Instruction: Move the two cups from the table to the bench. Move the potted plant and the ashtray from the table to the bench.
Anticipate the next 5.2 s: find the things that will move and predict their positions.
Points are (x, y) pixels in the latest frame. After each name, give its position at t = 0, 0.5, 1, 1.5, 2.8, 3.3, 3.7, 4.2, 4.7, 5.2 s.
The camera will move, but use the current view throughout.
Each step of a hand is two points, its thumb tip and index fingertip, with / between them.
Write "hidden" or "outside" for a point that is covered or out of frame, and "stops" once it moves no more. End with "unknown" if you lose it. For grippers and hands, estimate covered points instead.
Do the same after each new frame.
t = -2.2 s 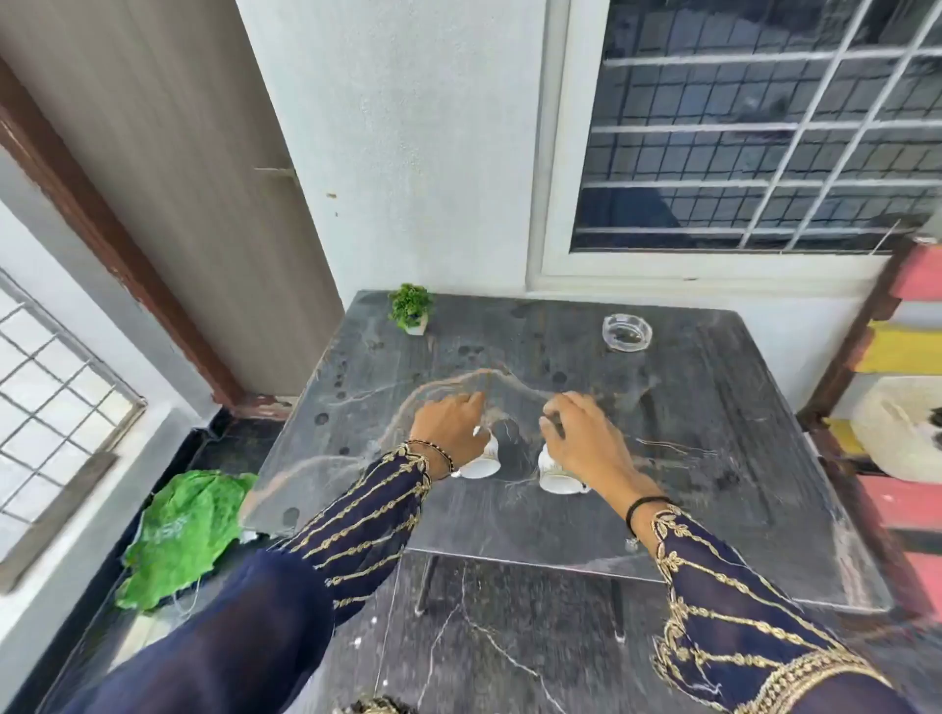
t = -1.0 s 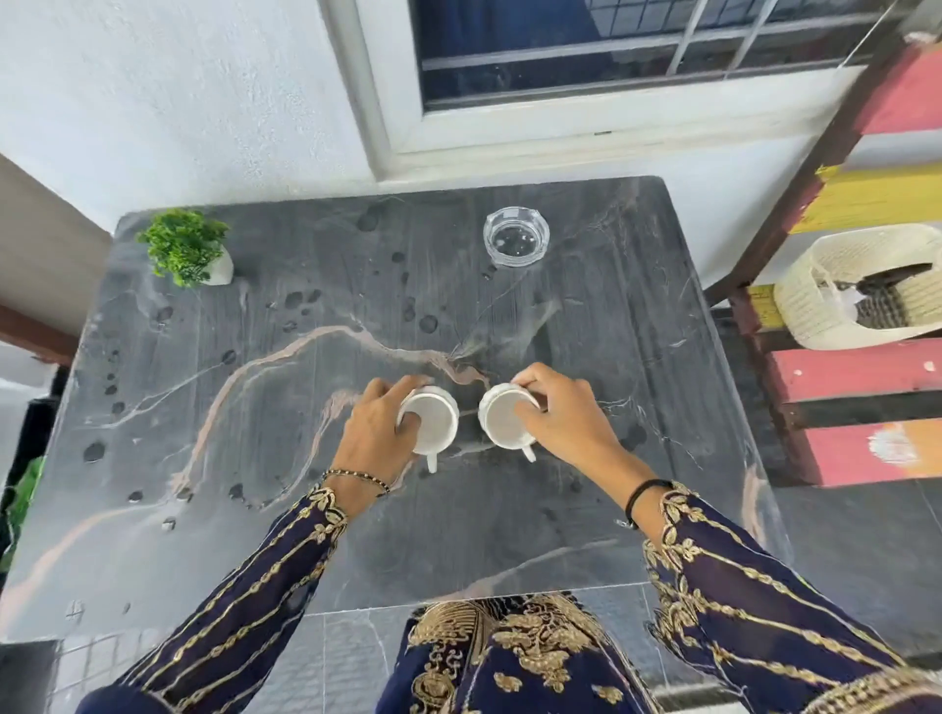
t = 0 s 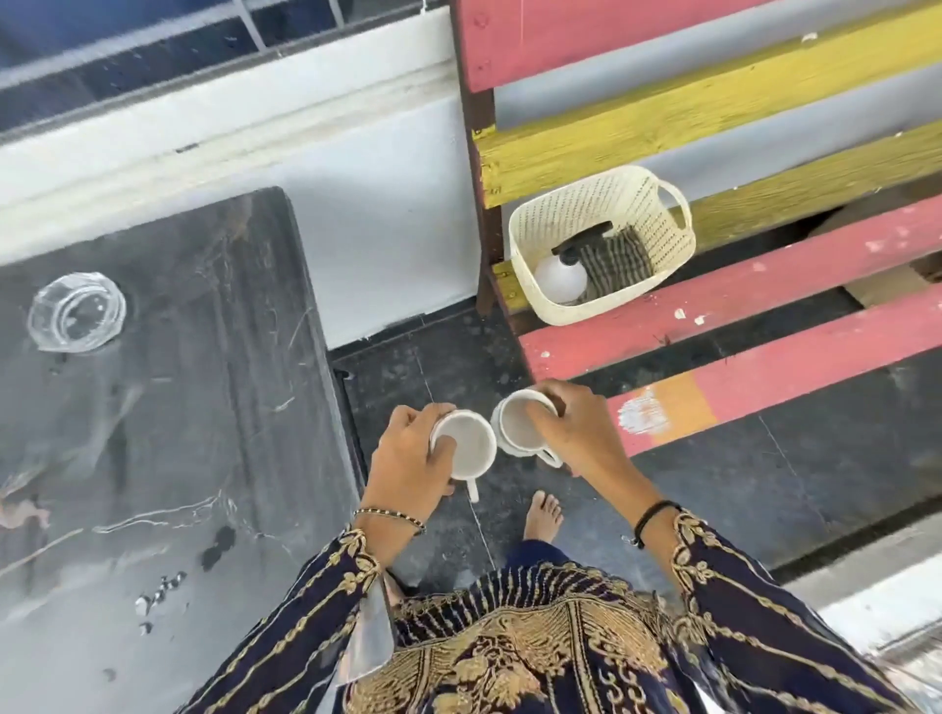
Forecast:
white cup: (465, 445) (575, 439) (595, 438) (598, 432) hidden hidden hidden hidden hidden hidden
white cup: (523, 423) (625, 423) (647, 422) (651, 416) hidden hidden hidden hidden hidden (657, 416)
small potted plant: outside outside outside outside outside outside outside outside outside (286, 305)
glass ashtray: (77, 312) (77, 312) (77, 312) (77, 312) (77, 312) (77, 312) (77, 312) (89, 311) (141, 320) (413, 314)
left hand: (443, 435)/(457, 410) (562, 427)/(563, 411) (585, 428)/(584, 412) (591, 421)/(572, 404) outside outside outside outside outside (292, 326)/(273, 289)
right hand: (532, 406)/(526, 404) (637, 410)/(635, 402) (660, 408)/(657, 404) (653, 399)/(657, 387) outside outside outside (95, 312)/(119, 317) (165, 318)/(181, 327) (443, 320)/(451, 322)

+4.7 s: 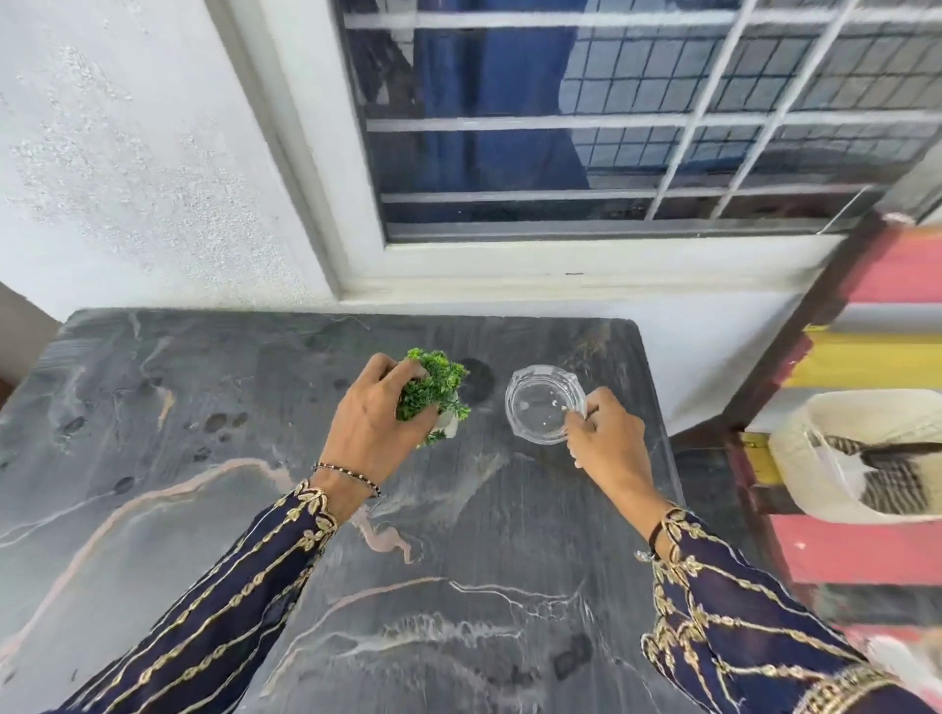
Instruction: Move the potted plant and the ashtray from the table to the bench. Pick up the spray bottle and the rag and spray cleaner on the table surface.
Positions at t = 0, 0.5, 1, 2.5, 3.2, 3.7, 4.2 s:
small potted plant: (431, 392) (780, 453) outside outside outside outside outside
glass ashtray: (545, 403) (806, 483) outside outside stops
left hand: (435, 406)/(425, 375) (772, 472)/(759, 433) outside outside outside outside (910, 466)/(897, 427)
right hand: (574, 410)/(584, 422) (840, 500)/(849, 504) outside outside outside outside outside

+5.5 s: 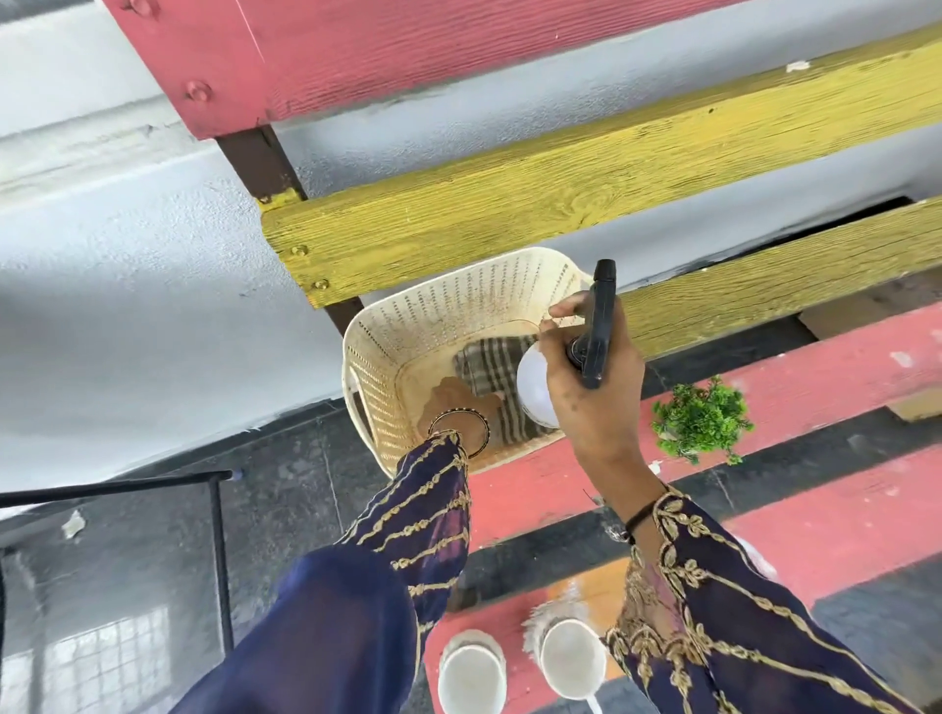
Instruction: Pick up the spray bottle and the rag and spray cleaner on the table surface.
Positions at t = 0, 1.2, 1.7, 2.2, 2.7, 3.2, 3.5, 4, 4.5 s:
spray bottle with black trigger: (559, 375) outside hidden hidden outside hidden hidden hidden hidden
striped checked rag: (496, 383) outside hidden hidden hidden hidden hidden hidden hidden
left hand: (497, 398)/(458, 394) outside unknown

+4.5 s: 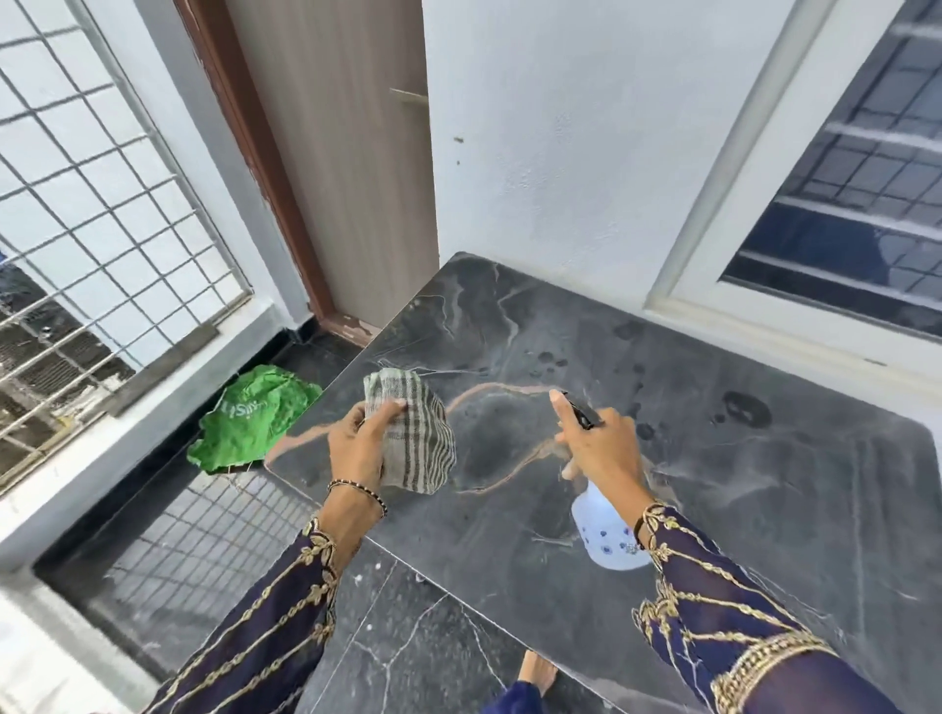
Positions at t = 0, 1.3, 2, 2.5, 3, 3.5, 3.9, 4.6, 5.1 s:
spray bottle with black trigger: (606, 511) (724, 536) outside outside outside outside outside outside outside
striped checked rag: (409, 430) (487, 405) (413, 532) (560, 579) (706, 574) (808, 512) (854, 509) outside outside
left hand: (406, 402)/(401, 404) (485, 379)/(479, 379) (412, 499)/(407, 498) (566, 543)/(555, 549) (719, 545)/(710, 540) (807, 479)/(802, 482) (850, 479)/(844, 479) outside outside
right hand: (557, 388)/(567, 445) (704, 396)/(700, 454) (634, 588)/(650, 664) outside outside outside outside outside outside

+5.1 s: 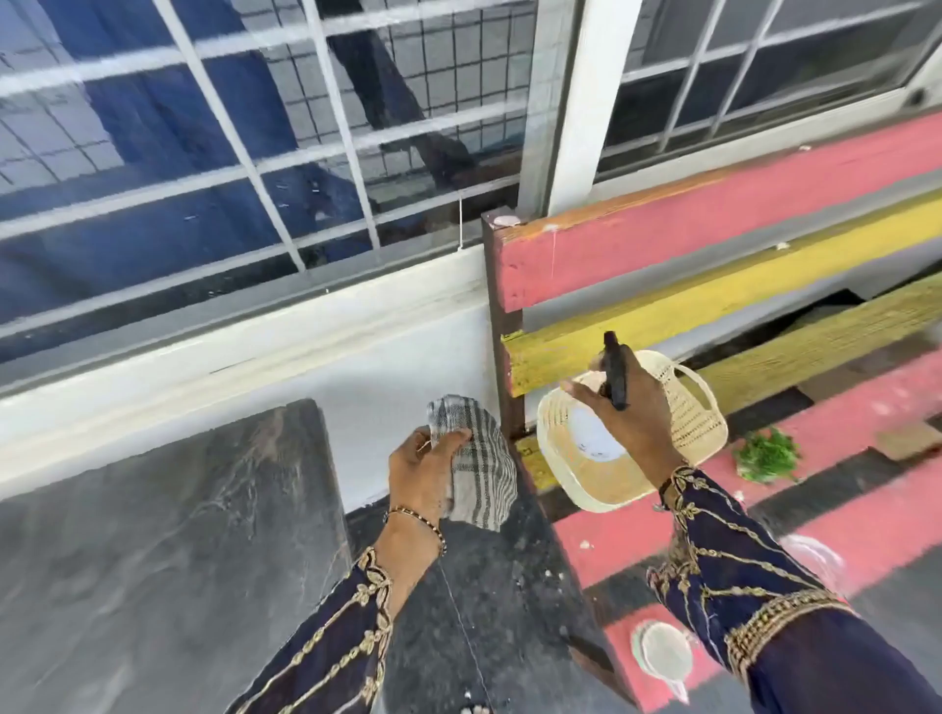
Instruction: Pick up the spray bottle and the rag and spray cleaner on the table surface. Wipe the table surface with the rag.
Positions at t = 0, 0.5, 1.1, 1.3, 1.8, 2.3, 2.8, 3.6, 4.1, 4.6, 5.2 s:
spray bottle with black trigger: (599, 421) (591, 453) (592, 449) (595, 454) (595, 454) hidden hidden hidden hidden hidden hidden
striped checked rag: (474, 461) (455, 469) (470, 480) (442, 508) outside hidden outside outside outside outside outside
left hand: (468, 433)/(462, 439) (451, 444)/(448, 447) (475, 455)/(468, 455) (452, 483)/(440, 481) outside unknown
right hand: (566, 380)/(595, 370) (572, 451)/(606, 421) (580, 468)/(607, 443) (514, 477)/(524, 472) outside outside unknown

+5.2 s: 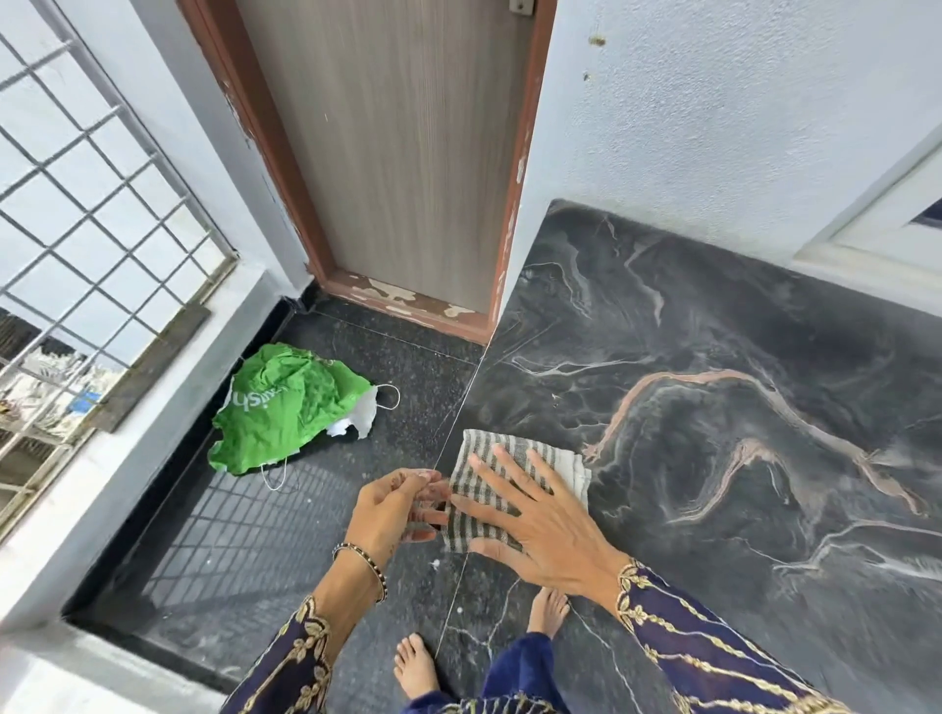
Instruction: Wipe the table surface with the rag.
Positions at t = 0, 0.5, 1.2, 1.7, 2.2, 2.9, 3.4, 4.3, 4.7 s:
striped checked rag: (517, 489) (529, 365) (576, 236) (607, 230) (635, 261) (594, 471) (662, 561) (685, 291) (675, 252)
left hand: (429, 473)/(443, 477) (500, 417)/(501, 412) (544, 366)/(530, 301) unknown
right hand: (480, 536)/(460, 485) (499, 397)/(482, 364) (546, 248)/(536, 219) (582, 233)/(570, 211) (602, 276)/(594, 244) (552, 517)/(534, 485) (628, 604)/(598, 559) (661, 301)/(637, 278) (645, 258)/(632, 233)

